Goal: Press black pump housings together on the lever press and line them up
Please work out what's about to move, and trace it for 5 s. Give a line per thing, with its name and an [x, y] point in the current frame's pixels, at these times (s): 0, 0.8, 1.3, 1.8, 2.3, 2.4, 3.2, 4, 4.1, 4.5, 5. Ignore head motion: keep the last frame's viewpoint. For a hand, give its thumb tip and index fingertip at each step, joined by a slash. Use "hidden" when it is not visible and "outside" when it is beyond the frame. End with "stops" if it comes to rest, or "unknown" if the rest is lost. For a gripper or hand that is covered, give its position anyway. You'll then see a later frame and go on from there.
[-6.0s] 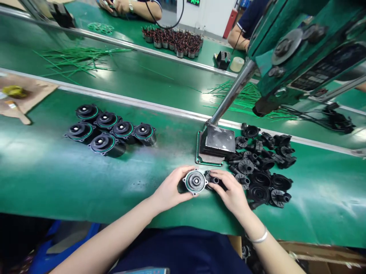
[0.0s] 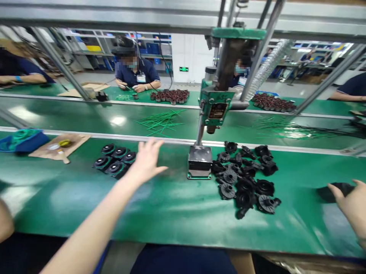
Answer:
black pump housing with green seal: [328, 194] outside hidden hidden hidden hidden hidden hidden hidden hidden hidden
black pump cover with spout: hidden [230, 174] [213, 183] [215, 172] [223, 177] [226, 182] [209, 207] [189, 187] stops
square metal spacer plate: [200, 155] [200, 155] [200, 155] [200, 155] [197, 152] [197, 152] [192, 154] stops
left hand: [169, 167]/[165, 143] [193, 158]/[191, 135] unknown
right hand: [326, 180]/[344, 186] [229, 178]/[231, 176] [217, 182]/[218, 186] [220, 169]/[215, 174] [231, 174]/[227, 178] [234, 178]/[230, 182] [208, 212]/[208, 202] [189, 190]/[192, 183] stops

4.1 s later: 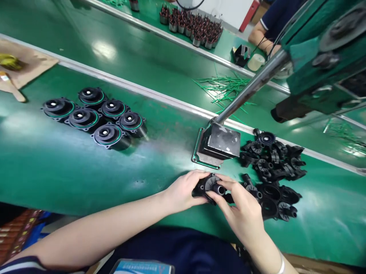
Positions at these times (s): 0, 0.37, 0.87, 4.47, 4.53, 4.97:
black pump housing with green seal: [204, 189] [204, 188] [204, 187] hidden [365, 198] hidden
black pump cover with spout: [215, 187] [212, 184] [212, 184] hidden outside hidden
square metal spacer plate: [224, 141] [224, 141] [224, 141] [252, 155] [239, 149] [224, 142]
left hand: [210, 201]/[211, 177] [209, 200]/[211, 175] [209, 200]/[210, 175] [250, 188]/[291, 143] [232, 173]/[264, 137] [222, 159]/[240, 132]

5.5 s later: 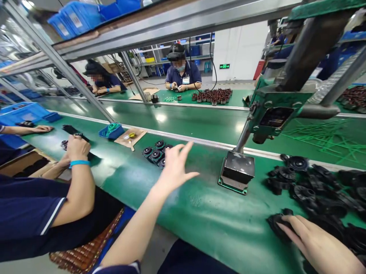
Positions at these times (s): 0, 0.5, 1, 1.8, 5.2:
black pump housing with green seal: [175, 170] [180, 177] [232, 200] [227, 201] [245, 157]
black pump cover with spout: [281, 225] [255, 217] [260, 212] [238, 202] [255, 150]
left hand: [198, 173]/[190, 142] [184, 182]/[182, 165] [235, 216]/[237, 192] [234, 214]/[233, 191] [255, 166]/[251, 143]
right hand: [280, 227]/[280, 218] [254, 222]/[258, 215] [257, 214]/[260, 209] [235, 206]/[238, 196] unknown

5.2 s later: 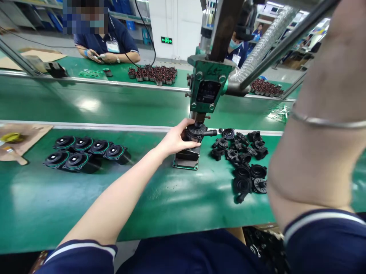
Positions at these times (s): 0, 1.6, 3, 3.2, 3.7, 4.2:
black pump housing with green seal: [192, 139] hidden [307, 166] stops
black pump cover with spout: [198, 130] hidden [320, 163] [320, 163] [320, 163] hidden
black pump housing with green seal: [117, 154] [117, 155] [191, 187] [192, 187] [187, 190] [187, 190]
black pump cover with spout: hidden hidden [212, 171] [215, 171] [191, 183] [191, 184]
left hand: [199, 145]/[195, 125] [122, 154]/[124, 141] [193, 200]/[189, 173] [193, 201]/[190, 176] stops

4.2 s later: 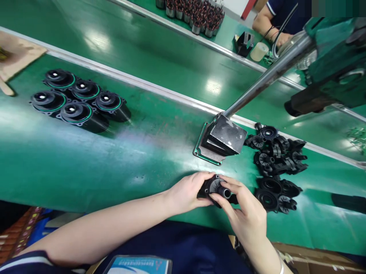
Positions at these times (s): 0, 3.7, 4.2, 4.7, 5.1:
black pump housing with green seal: [208, 190] [246, 131] [252, 132] [256, 136] [329, 213]
black pump cover with spout: [220, 190] [260, 122] [265, 126] [271, 130] [349, 224]
left hand: [214, 204]/[216, 176] [254, 145]/[257, 112] [257, 147]/[260, 114] [263, 156]/[261, 121] [302, 233]/outside

